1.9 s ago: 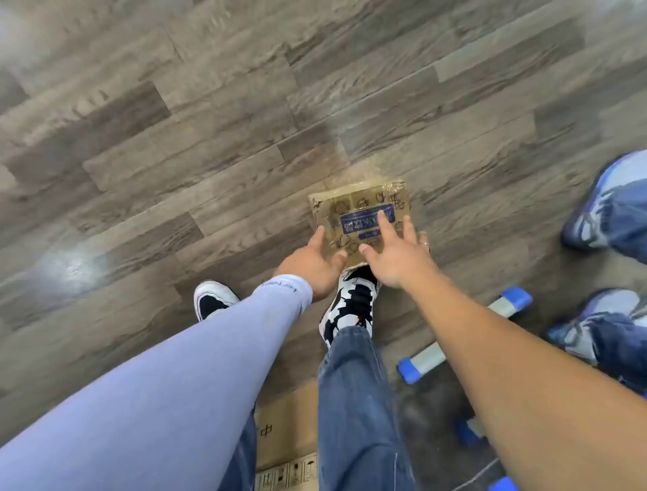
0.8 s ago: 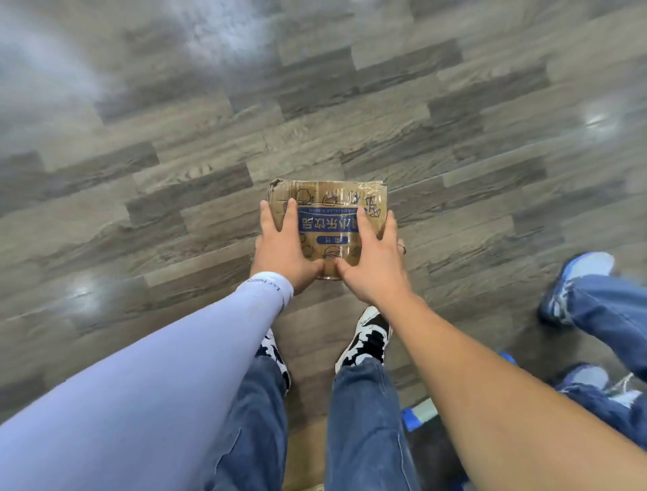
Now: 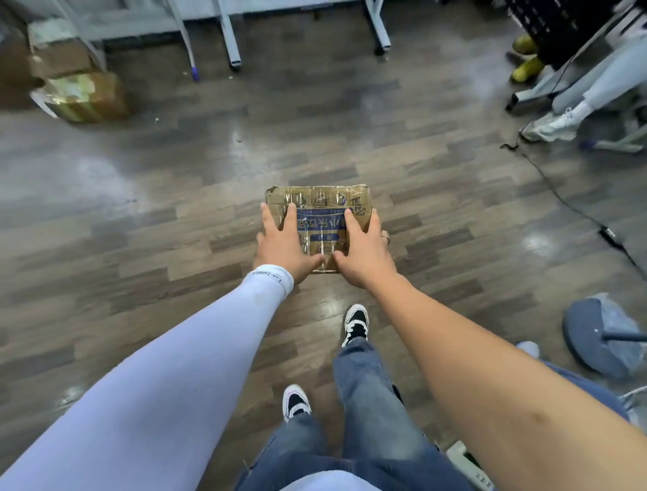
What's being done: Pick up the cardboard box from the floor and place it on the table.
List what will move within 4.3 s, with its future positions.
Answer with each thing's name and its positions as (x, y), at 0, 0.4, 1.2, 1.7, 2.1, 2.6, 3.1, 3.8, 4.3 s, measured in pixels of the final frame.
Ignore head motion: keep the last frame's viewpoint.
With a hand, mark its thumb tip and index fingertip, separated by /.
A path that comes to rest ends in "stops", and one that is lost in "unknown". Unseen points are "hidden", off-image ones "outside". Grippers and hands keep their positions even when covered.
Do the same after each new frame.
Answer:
taped cardboard box with blue print: (319, 226) (312, 117) outside outside outside outside outside outside outside
left hand: (326, 256)/(290, 203) (328, 166)/(287, 102) (344, 3)/outside outside outside outside outside outside outside
right hand: (336, 250)/(351, 209) (334, 142)/(341, 99) outside outside outside outside outside outside outside

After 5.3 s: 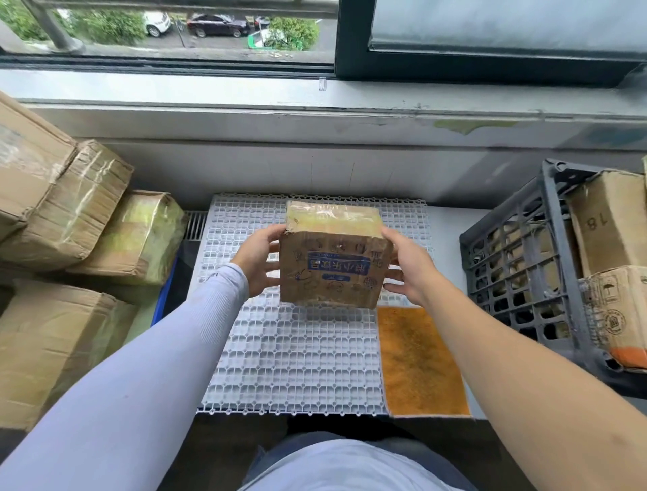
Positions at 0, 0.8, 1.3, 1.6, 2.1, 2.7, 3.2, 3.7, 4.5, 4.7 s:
taped cardboard box with blue print: (334, 257) (330, 253) (328, 251) (325, 256) (322, 250) (313, 256) (267, 223) (249, 212) (246, 213) (243, 213)
left hand: (291, 229)/(301, 239) (283, 228)/(291, 238) (272, 213)/(286, 228) (279, 262)/(281, 252) (263, 241)/(263, 237) (267, 234)/(286, 238) (228, 206)/(238, 206) (181, 191)/(204, 198) (179, 192)/(197, 201) (178, 188)/(193, 200)
right hand: (383, 227)/(378, 254) (369, 252)/(375, 241) (370, 231)/(372, 242) (364, 283)/(372, 273) (359, 263)/(385, 244) (348, 246)/(346, 240) (297, 225)/(300, 220) (271, 218)/(277, 211) (269, 223)/(273, 215) (272, 219)/(272, 215)

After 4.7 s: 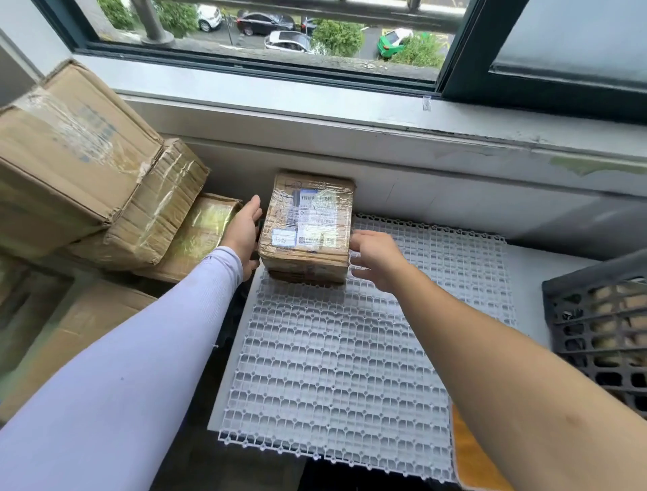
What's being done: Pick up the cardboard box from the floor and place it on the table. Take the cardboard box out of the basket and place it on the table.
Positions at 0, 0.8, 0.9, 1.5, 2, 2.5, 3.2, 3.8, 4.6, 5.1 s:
left hand: (262, 200)/(269, 212) (520, 247)/(485, 209) (574, 254)/(530, 208) outside outside outside outside outside outside outside
right hand: (352, 243)/(348, 237) (542, 255)/(539, 231) (597, 259)/(592, 228) outside outside outside outside outside outside outside

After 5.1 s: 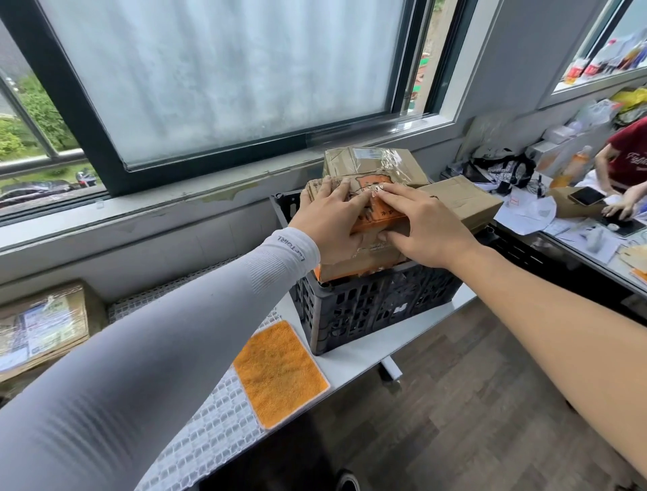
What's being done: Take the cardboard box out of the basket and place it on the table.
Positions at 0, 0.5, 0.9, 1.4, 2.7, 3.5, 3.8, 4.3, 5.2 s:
cardboard box with orange cartoon print: (356, 225) (240, 216) (132, 288) (135, 360) (143, 362) (132, 359) (143, 366) (138, 364) (132, 354)
left hand: (361, 231)/(368, 185) (253, 229)/(256, 176) (152, 297)/(147, 250) (143, 382)/(142, 341) (56, 363)/(104, 365) (52, 371)/(98, 374) (80, 389)/(100, 398) (70, 373)/(95, 378) (87, 376)/(100, 379)
right hand: (382, 235)/(380, 189) (279, 228)/(270, 179) (175, 292)/(161, 251) (168, 370)/(156, 337) (165, 339)/(176, 319) (175, 326)/(185, 327) (193, 350)/(194, 338) (171, 309)/(179, 327) (177, 333)/(182, 319)

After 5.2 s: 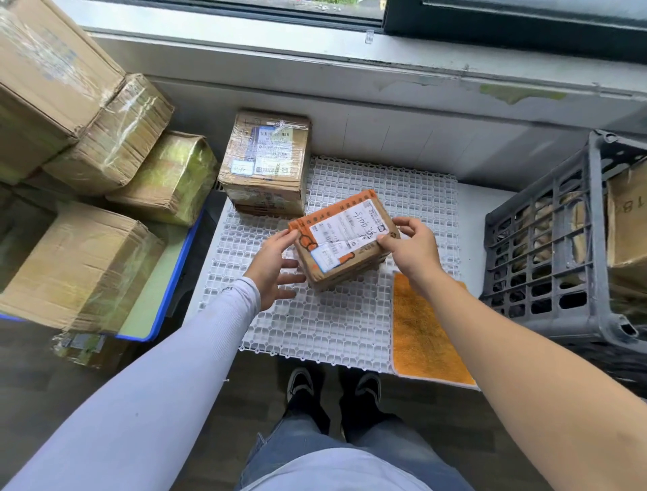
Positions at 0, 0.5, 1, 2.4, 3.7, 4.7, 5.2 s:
cardboard box with orange cartoon print: (343, 239) (344, 221) (343, 190) (335, 155) stops
left hand: (297, 230)/(299, 234) (318, 216)/(325, 228) (318, 181)/(336, 189) (329, 190)/(323, 155) outside outside outside
right hand: (377, 237)/(389, 226) (357, 245)/(362, 218) (359, 220)/(372, 193) (350, 178)/(353, 160) outside outside outside

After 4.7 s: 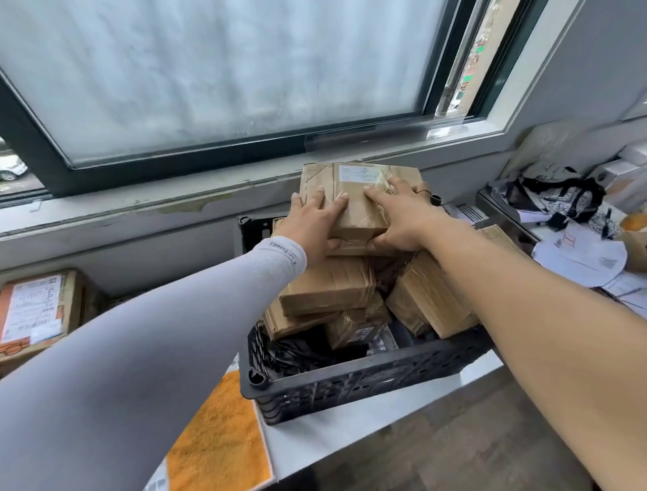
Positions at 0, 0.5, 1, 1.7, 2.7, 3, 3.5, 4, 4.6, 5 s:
flat brown cardboard box with white labels: (362, 206) (250, 187) (38, 288) (24, 401) (50, 462) (59, 461) (24, 444) (28, 456) (9, 469) (40, 482)
left hand: (340, 242)/(342, 192) (237, 235)/(222, 178) (35, 343)/(7, 288) outside outside outside outside outside outside outside
right hand: (365, 250)/(365, 186) (268, 238)/(253, 171) (84, 339)/(48, 269) (81, 454)/(49, 401) (79, 453)/(115, 401) (87, 432)/(150, 382) (99, 364)/(122, 376) (96, 399)/(113, 388) (94, 409)/(96, 399) (107, 467)/(127, 413)

